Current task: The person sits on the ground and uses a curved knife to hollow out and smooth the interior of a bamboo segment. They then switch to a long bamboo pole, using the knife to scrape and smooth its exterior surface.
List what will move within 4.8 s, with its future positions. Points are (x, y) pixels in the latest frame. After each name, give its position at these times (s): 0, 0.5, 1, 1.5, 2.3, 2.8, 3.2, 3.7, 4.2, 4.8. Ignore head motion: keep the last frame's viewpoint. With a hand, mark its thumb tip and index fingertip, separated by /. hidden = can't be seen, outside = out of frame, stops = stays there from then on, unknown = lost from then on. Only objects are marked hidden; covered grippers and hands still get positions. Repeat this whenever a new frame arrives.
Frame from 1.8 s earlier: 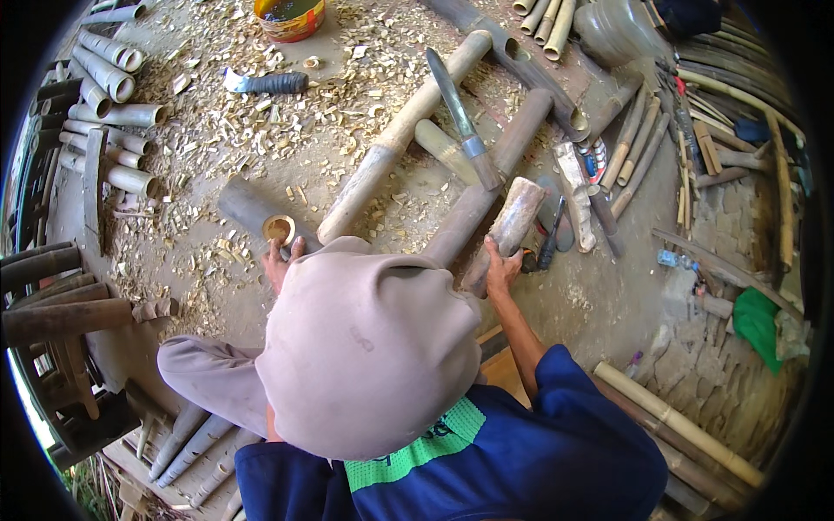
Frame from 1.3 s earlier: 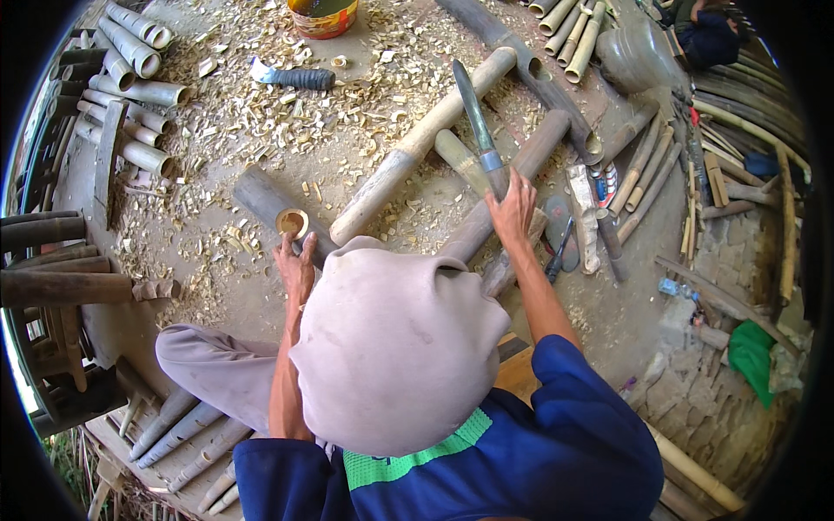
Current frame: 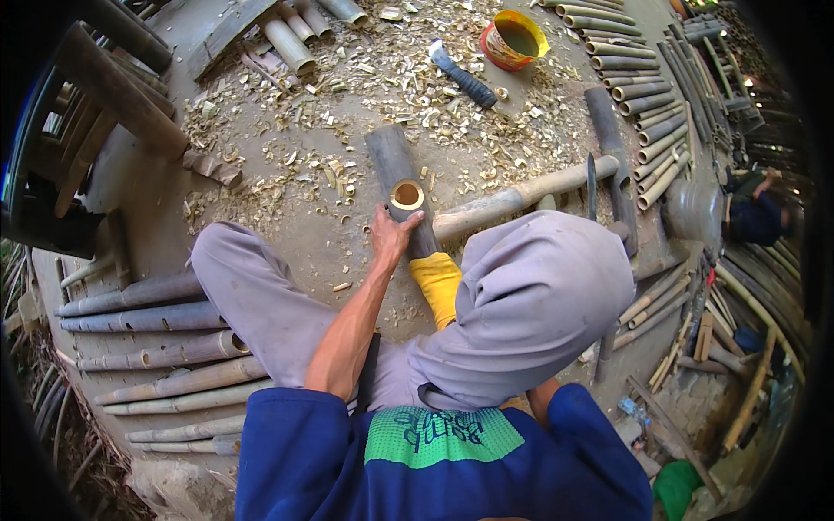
curved knife with dark wrapped handle: (463, 78) (463, 78) (463, 78) (463, 78) (463, 78) (463, 78) (456, 76) (539, 58) (499, 169) (435, 228)
small bamboo ring offcut: (502, 94) (502, 94) (497, 75) hidden hidden hidden hidden hidden hidden hidden
pale bamboo chip: (390, 14) (390, 14) (390, 14) (383, 19) (703, 225) hidden hidden hidden hidden hidden
left hand: (421, 216)/(383, 207) (415, 206)/(376, 191) (396, 139)/(375, 136) (397, 146)/(379, 143) (388, 136)/(367, 136) (387, 132)/(378, 135) (384, 132)/(381, 137) (355, 160)/(344, 156) (375, 239)/(368, 237) (385, 247)/(382, 245)
right hand: (543, 282)/(550, 273) (498, 247)/(499, 240) (487, 79)/(490, 76) (384, 20)/(381, 21) (708, 228)/(698, 222) (479, 122)/(482, 102) (467, 98)/(469, 79) (538, 47)/(540, 49) (507, 192)/(493, 181) (450, 254)/(441, 247)

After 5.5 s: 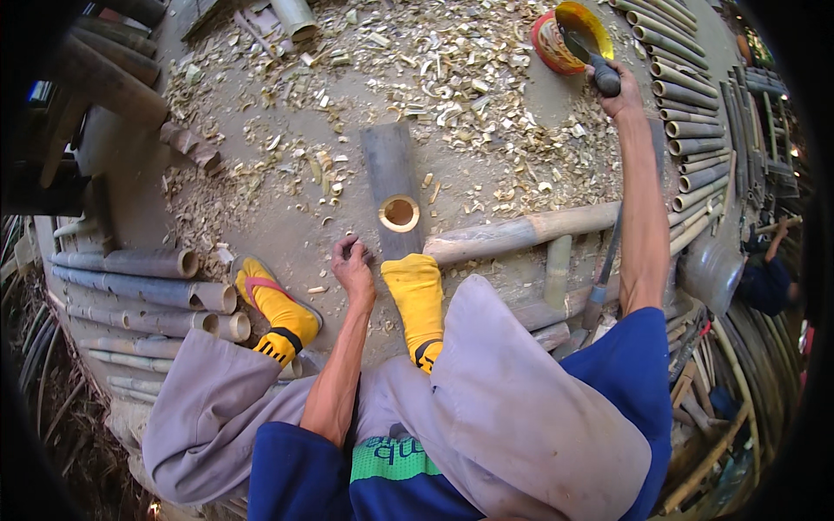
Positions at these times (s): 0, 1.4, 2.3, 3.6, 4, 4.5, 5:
curved knife with dark wrapped handle: (597, 65) (424, 249) (435, 242) (604, 111) (608, 72) (443, 248) (448, 249)
left hand: (359, 243)/(356, 238) (356, 248)/(353, 243) (356, 246)/(353, 243) (354, 246)/(350, 242) (339, 243)/(337, 241) (452, 259)/(459, 253) (446, 230)/(465, 237)
right hand: (606, 60)/(596, 62) (426, 282)/(431, 256) (434, 278)/(440, 251) (596, 135)/(608, 116) (603, 77)/(605, 74) (463, 290)/(456, 255) (486, 273)/(457, 235)

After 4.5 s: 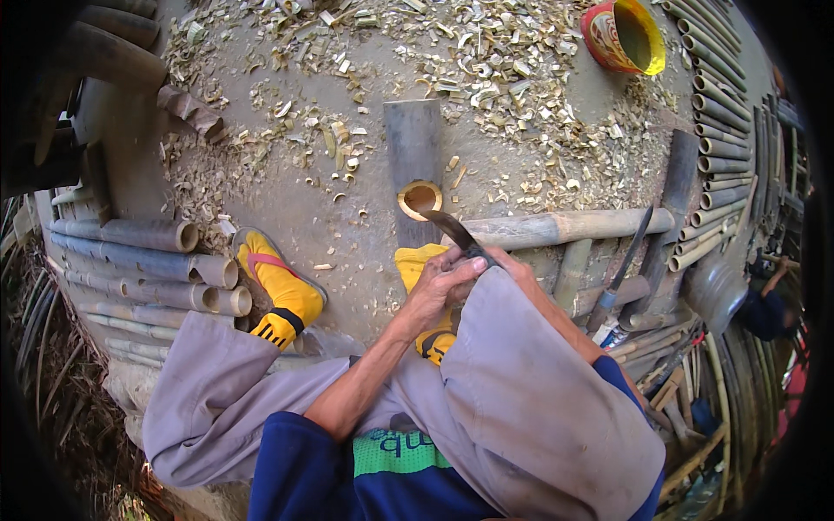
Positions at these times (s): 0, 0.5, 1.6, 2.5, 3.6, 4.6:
curved knife with dark wrapped handle: (467, 242) (471, 242) (476, 230) (455, 252) (467, 214) (409, 257)
left hand: (476, 259)/(482, 247) (472, 223)/(489, 230) (466, 211)/(474, 228) (449, 230)/(458, 246) (458, 197)/(472, 208) (405, 302)/(394, 289)
right hand: (481, 288)/(479, 249) (505, 271)/(482, 229) (487, 251)/(476, 208) (449, 271)/(446, 242) (474, 224)/(476, 204) (402, 283)/(394, 274)

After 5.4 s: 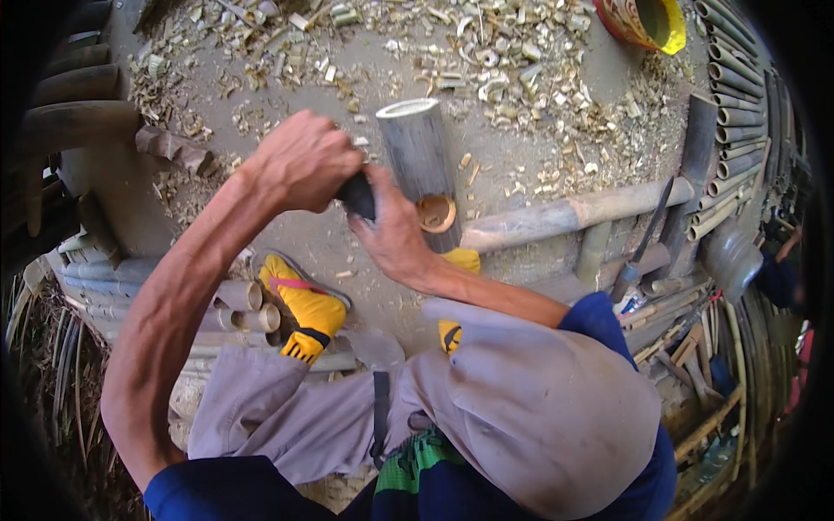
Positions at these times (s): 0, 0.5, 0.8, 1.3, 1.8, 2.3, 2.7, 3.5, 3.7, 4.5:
curved knife with dark wrapped handle: (358, 195) (422, 290) (346, 240) (348, 250) (422, 296) (361, 253) (398, 187) (349, 235) (381, 287) (349, 228)
left hand: (323, 176)/(328, 166) (417, 313)/(406, 296) (308, 236)/(312, 219) (317, 254)/(321, 233) (433, 314)/(419, 302) (341, 271)/(334, 252) (355, 177)/(353, 172) (322, 238)/(329, 222) (377, 307)/(367, 282) (322, 241)/(320, 222)
right hand: (352, 214)/(363, 165) (427, 294)/(401, 292) (351, 260)/(337, 218) (365, 266)/(346, 232) (430, 294)/(415, 292) (376, 254)/(353, 238) (387, 212)/(382, 177) (371, 252)/(348, 219) (401, 285)/(377, 274) (370, 233)/(348, 209)

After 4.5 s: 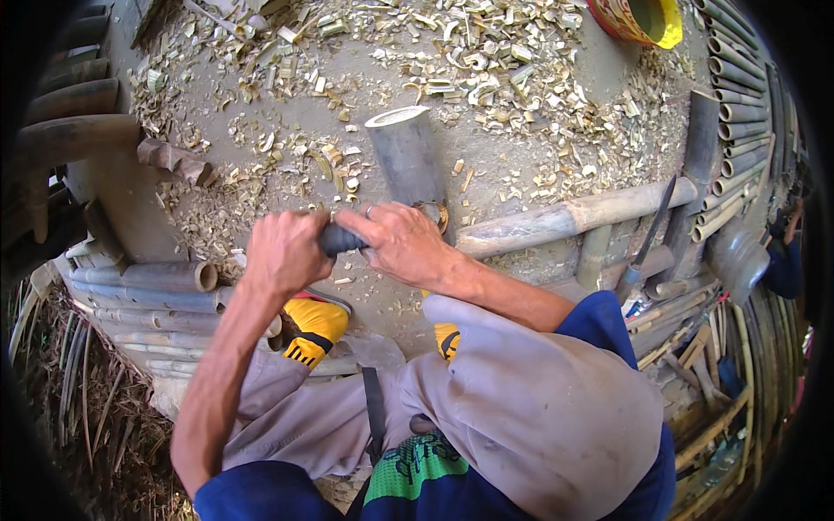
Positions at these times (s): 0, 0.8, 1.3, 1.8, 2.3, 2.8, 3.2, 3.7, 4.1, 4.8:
curved knife with dark wrapped handle: (345, 237) (398, 294) (363, 270) (394, 181) (490, 222) (497, 229) (465, 215) (486, 226) (489, 203) (480, 268)
left hand: (320, 250)/(317, 231) (402, 323)/(391, 314) (361, 287)/(350, 264) (351, 168)/(351, 160) (484, 332)/(456, 265) (477, 212)/(491, 213) (436, 202)/(458, 196) (451, 210)/(476, 210) (466, 205)/(480, 184) (458, 240)/(471, 257)
right hand: (367, 242)/(344, 218) (409, 295)/(404, 290) (381, 265)/(364, 257) (392, 199)/(391, 168) (470, 288)/(478, 246) (533, 254)/(528, 219) (499, 205)/(488, 189) (529, 242)/(526, 221) (514, 171)/(502, 165) (488, 284)/(491, 278)

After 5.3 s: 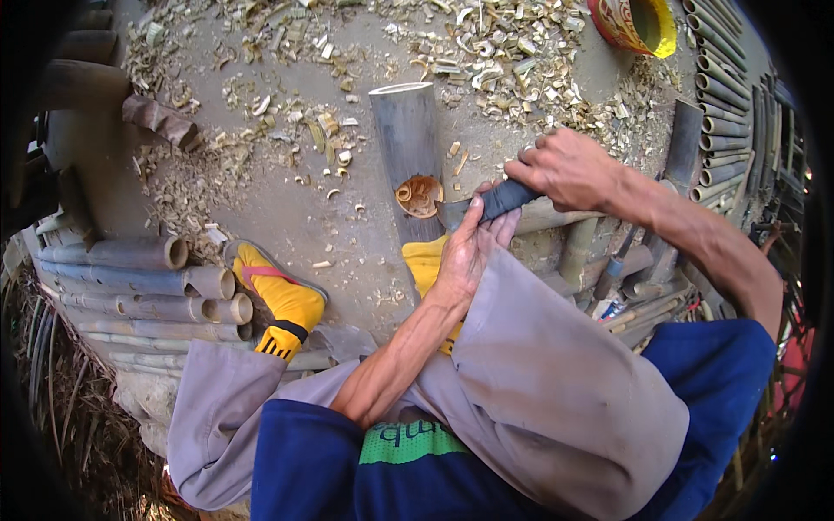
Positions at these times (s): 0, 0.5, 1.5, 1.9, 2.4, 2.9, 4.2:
curved knife with dark wrapped handle: (495, 202) (484, 246) (495, 199) (466, 255) (460, 228) (432, 172) (475, 209)
left hand: (475, 200)/(491, 190) (466, 229)/(478, 235) (473, 195)/(491, 193) (455, 235)/(464, 251) (463, 229)/(454, 230) (406, 185)/(427, 161) (475, 275)/(481, 221)
right hand: (547, 184)/(528, 169) (523, 261)/(510, 237) (544, 191)/(522, 184) (480, 287)/(479, 267) (477, 261)/(481, 237) (449, 151)/(447, 146) (483, 255)/(481, 231)

